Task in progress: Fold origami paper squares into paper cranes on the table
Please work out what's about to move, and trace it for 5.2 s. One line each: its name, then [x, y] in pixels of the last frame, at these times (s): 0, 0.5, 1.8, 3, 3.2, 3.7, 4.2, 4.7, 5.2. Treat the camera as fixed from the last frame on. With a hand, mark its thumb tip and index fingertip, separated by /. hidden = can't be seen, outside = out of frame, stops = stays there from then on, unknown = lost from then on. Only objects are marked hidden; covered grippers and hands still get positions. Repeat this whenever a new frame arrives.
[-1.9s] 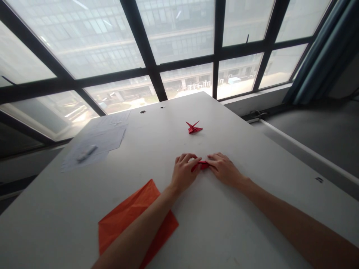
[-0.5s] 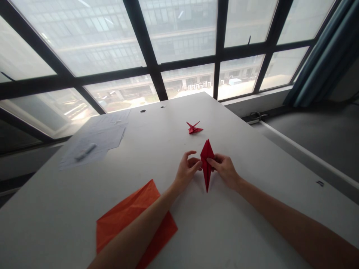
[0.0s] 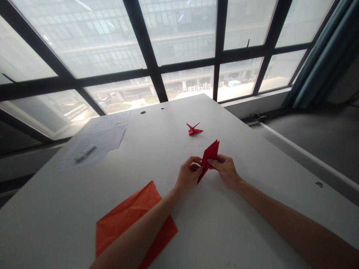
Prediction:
red origami crane: [209, 158] [210, 158] [209, 160] [206, 162] [205, 162] [204, 164] [193, 158] [194, 159] [197, 163]
left hand: [205, 166]/[202, 161] [205, 168]/[204, 162] [202, 169]/[205, 167] [205, 167]/[203, 162] [202, 165]/[201, 160] [202, 163]/[202, 163] [193, 157]/[195, 157] [193, 157]/[198, 159] [196, 160]/[198, 163]
right hand: [208, 160]/[207, 157] [209, 159]/[209, 156] [207, 160]/[206, 161] [202, 167]/[201, 164] [203, 165]/[201, 163] [203, 166]/[202, 164] [202, 171]/[199, 165] [201, 174]/[198, 162] [206, 170]/[200, 165]

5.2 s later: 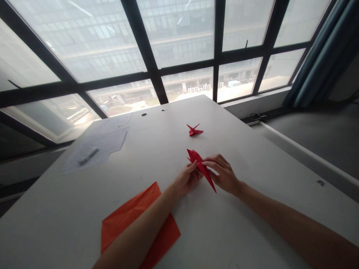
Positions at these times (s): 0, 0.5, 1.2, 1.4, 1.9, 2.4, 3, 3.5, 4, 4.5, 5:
left hand: [197, 161]/[199, 163] [193, 161]/[198, 161] [195, 163]/[199, 160] [198, 164]/[198, 161] [199, 164]/[198, 159] [197, 165]/[198, 158] [197, 165]/[198, 158] [201, 166]/[201, 160] [201, 166]/[200, 160] [204, 170]/[204, 161] [205, 170]/[206, 164]

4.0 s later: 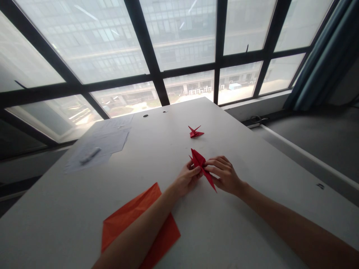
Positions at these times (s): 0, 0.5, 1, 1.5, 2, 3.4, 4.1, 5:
red origami crane: [200, 164] [204, 164] [203, 163] [199, 163] [203, 162] [204, 169] [205, 168] [206, 171]
left hand: [201, 168]/[201, 161] [205, 171]/[205, 163] [206, 172]/[206, 166] [208, 171]/[207, 167] [207, 167]/[208, 165] [209, 173]/[209, 173] [210, 171]/[210, 171] [211, 173]/[210, 176]
right hand: [207, 175]/[203, 173] [207, 166]/[207, 164] [207, 168]/[207, 168] [205, 167]/[205, 168] [207, 165]/[206, 166] [208, 164]/[207, 167] [212, 161]/[211, 166] [213, 159]/[212, 165]

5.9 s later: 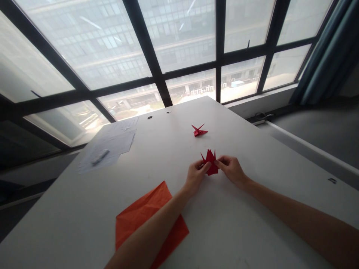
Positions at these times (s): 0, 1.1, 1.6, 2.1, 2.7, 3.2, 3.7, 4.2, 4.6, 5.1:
left hand: [212, 163]/[213, 162] [206, 161]/[203, 153] [205, 163]/[201, 159] [207, 162]/[206, 161] [207, 163]/[204, 155] [208, 161]/[208, 163] [203, 158]/[206, 163] [205, 160]/[207, 161] [213, 166]/[214, 165] [213, 164]/[214, 164]
right hand: [214, 161]/[215, 165] [214, 162]/[213, 163] [212, 169]/[210, 162] [213, 167]/[211, 164] [215, 166]/[213, 167] [214, 167]/[211, 164] [214, 165]/[213, 162] [214, 165]/[212, 161] [215, 161]/[217, 156] [218, 159]/[218, 152]

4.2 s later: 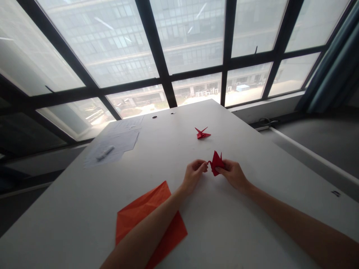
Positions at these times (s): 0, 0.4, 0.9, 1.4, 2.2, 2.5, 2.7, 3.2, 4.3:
red origami crane: [217, 164] [214, 163] [213, 163] [213, 164] [209, 162] [211, 163] [211, 164] [212, 167] [212, 167]
left hand: [207, 163]/[209, 164] [215, 170]/[216, 169] [215, 168]/[215, 168] [215, 168]/[215, 168] [211, 166]/[211, 164] [213, 168]/[206, 159] [213, 171]/[206, 158] [214, 170]/[212, 164] [212, 167]/[211, 164]
right hand: [215, 169]/[214, 165] [216, 165]/[219, 160] [220, 163]/[220, 157] [219, 163]/[218, 160] [217, 166]/[216, 157] [216, 166]/[218, 154] [216, 167]/[218, 154] [216, 166]/[217, 156] [214, 166]/[213, 166]

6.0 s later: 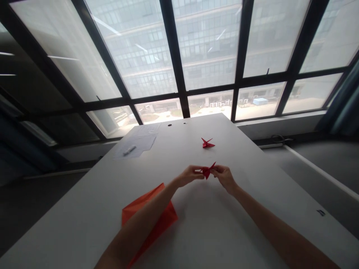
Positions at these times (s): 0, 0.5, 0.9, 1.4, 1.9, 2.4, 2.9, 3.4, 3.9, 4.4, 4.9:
red origami crane: [207, 172] [204, 177] [196, 172] [193, 167] [190, 164] [191, 149] [193, 147] stops
orange paper square: [149, 216] [149, 216] [149, 216] [149, 216] [149, 216] [149, 216] [149, 216] [149, 216] [192, 194] [203, 177] [206, 175]
left hand: [205, 177]/[209, 168] [198, 171]/[198, 169] [192, 167]/[190, 164] [185, 164]/[184, 162] [189, 166]/[191, 162] [176, 164]/[176, 163] [176, 163]/[178, 162] [178, 155]/[183, 153] [195, 158]/[195, 155] [198, 180]/[195, 169] [198, 175]/[198, 169]
right hand: [210, 169]/[209, 168] [213, 166]/[209, 165] [205, 174]/[205, 168] [196, 163]/[197, 162] [189, 158]/[190, 160] [191, 143]/[190, 144] [193, 143]/[192, 143] [198, 148]/[195, 148] [210, 199]/[205, 199] [209, 179]/[204, 172] [210, 166]/[207, 159]

